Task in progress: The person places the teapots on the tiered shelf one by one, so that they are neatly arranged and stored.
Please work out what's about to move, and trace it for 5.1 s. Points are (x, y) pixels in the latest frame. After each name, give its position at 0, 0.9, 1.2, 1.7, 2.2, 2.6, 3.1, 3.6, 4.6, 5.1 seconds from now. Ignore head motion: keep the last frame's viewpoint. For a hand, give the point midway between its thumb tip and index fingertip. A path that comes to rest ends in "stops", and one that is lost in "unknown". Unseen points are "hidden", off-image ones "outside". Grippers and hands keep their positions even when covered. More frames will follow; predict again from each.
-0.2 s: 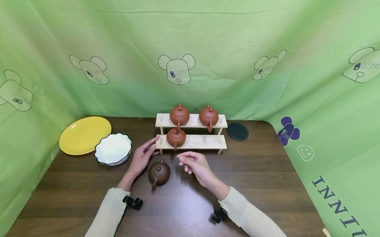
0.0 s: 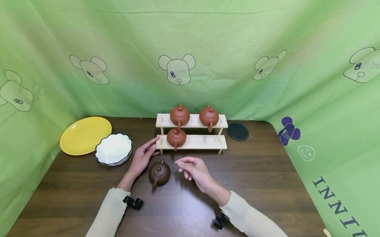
dark brown clay teapot: (160, 173) (160, 173) (160, 173) (160, 173) (160, 173) (161, 174) (163, 174) (163, 174) (173, 172) (181, 168)
right hand: (178, 164) (170, 191) (167, 195) (161, 194) (158, 192) (164, 192) (170, 190) (166, 190) (175, 189) (182, 185)

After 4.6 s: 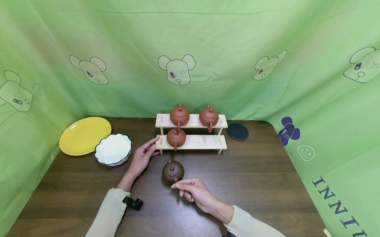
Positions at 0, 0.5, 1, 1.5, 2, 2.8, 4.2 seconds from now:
dark brown clay teapot: (173, 172) (180, 168) (188, 161) (194, 154) (199, 149) (203, 142) (204, 137)
right hand: (175, 189) (182, 186) (191, 177) (196, 168) (201, 161) (204, 152) (208, 147)

